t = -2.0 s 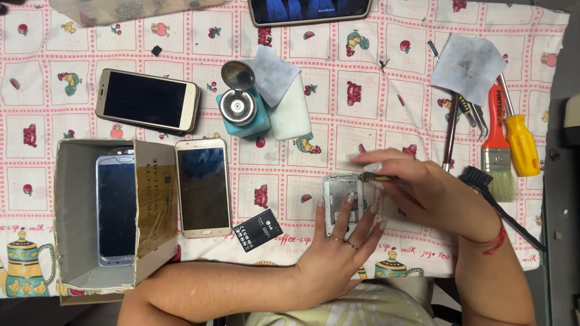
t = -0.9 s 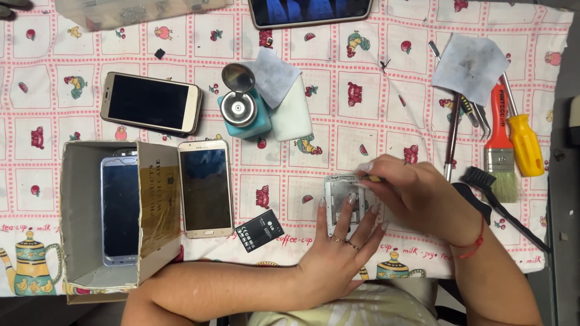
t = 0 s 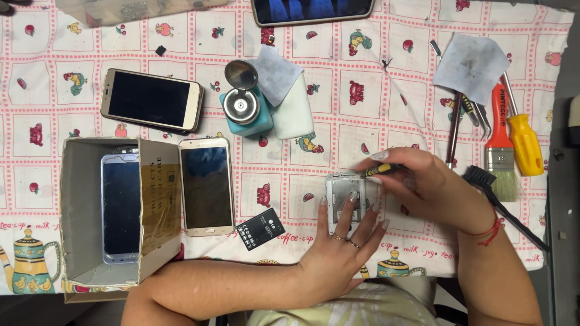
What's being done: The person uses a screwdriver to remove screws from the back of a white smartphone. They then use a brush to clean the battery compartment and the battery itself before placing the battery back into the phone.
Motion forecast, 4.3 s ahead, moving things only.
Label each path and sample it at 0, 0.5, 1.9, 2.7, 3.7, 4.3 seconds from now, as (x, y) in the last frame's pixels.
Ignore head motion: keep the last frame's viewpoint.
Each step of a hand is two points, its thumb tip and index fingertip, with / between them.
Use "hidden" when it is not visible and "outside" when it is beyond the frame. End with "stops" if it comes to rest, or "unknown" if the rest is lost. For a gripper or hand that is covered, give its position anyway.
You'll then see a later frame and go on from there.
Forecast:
black and yellow precision screwdriver: (382, 169) (381, 173) (390, 162) (427, 124) (423, 121) (416, 131)
right hand: (382, 182)/(382, 159) (362, 185)/(373, 172) (375, 178)/(394, 148) (407, 125)/(455, 100) (404, 121)/(449, 95) (395, 133)/(445, 103)

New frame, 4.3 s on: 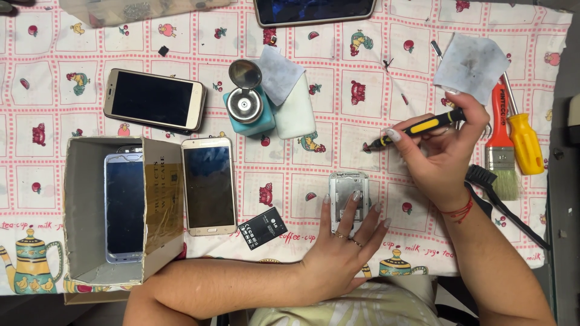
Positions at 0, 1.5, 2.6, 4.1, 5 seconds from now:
black and yellow precision screwdriver: (418, 129) (426, 126) (425, 127) (420, 130) (413, 147)
left hand: (367, 282)/(386, 223) (372, 240)/(386, 220) (381, 279)/(386, 220) (365, 260)/(390, 230) (363, 261)/(387, 231)
right hand: (396, 131)/(446, 101) (403, 127)/(458, 96) (401, 130)/(457, 96) (399, 133)/(450, 100) (396, 146)/(420, 118)

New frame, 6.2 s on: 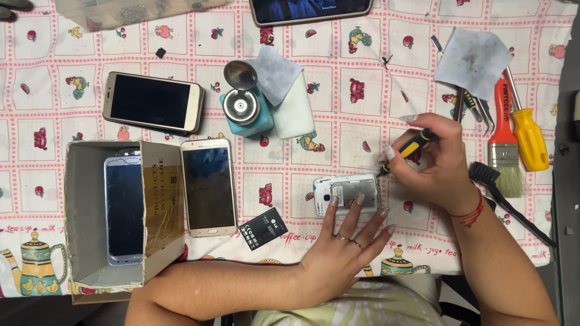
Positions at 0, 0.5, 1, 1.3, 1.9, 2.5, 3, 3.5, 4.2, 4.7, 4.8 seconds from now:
black and yellow precision screwdriver: (408, 150) (399, 161) (402, 161) (397, 167) (399, 165) (400, 162) (402, 160) (396, 160) (397, 161) (392, 171) (392, 171)
right hand: (392, 151)/(414, 125) (389, 176)/(396, 147) (383, 178)/(403, 164) (402, 178)/(397, 157) (393, 182)/(402, 153) (389, 181)/(405, 152) (389, 179)/(394, 159) (398, 176)/(396, 151) (400, 175)/(400, 149) (389, 183)/(383, 167) (396, 180)/(376, 166)

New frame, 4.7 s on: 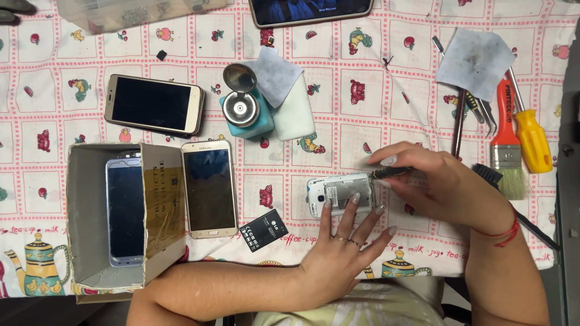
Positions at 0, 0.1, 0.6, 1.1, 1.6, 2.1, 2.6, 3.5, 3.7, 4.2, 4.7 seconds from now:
right hand: (388, 185)/(383, 169) (396, 181)/(375, 168) (384, 183)/(402, 141) (393, 183)/(381, 162) (391, 178)/(389, 174) (396, 183)/(402, 176) (389, 179)/(399, 161) (376, 184)/(389, 170) (391, 180)/(389, 163) (380, 181)/(388, 175) (377, 181)/(393, 175)

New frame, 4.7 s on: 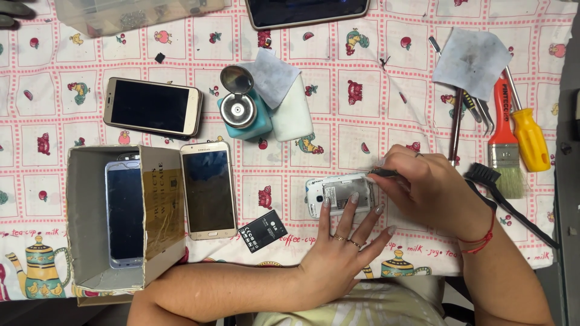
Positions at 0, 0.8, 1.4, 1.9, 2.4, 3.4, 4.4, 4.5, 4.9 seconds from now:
black and yellow precision screwdriver: (383, 173) (389, 167) (390, 166) (388, 167) (387, 166) (399, 152) (452, 119) (449, 121) (434, 129)
right hand: (375, 180)/(391, 174) (378, 182)/(389, 166) (379, 179)/(376, 171) (378, 179)/(377, 173) (377, 177)/(387, 164) (380, 165)/(398, 121) (430, 113)/(439, 118) (427, 114)/(434, 120) (407, 126)/(418, 130)

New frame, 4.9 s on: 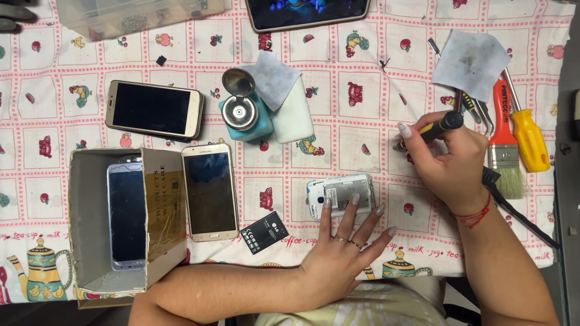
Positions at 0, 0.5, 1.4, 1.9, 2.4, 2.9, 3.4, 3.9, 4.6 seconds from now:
black and yellow precision screwdriver: (433, 130) (438, 128) (430, 139) (410, 147) (396, 152) (390, 154) (384, 178) (370, 184) (367, 183)
white smartphone with open back: (340, 196) (340, 196) (343, 198) (353, 200) stops
left hand: (356, 281)/(391, 232) (355, 281)/(391, 232) (367, 260)/(389, 232) (371, 258)/(390, 236) (371, 261)/(391, 238) (370, 261)/(391, 238) stops
right hand: (407, 127)/(418, 131) (414, 124)/(423, 131) (410, 132)/(415, 138) (389, 146)/(396, 151) (376, 154)/(383, 158) (369, 157)/(376, 161) (361, 183)/(371, 170) (381, 191)/(371, 177) (380, 190)/(367, 175)

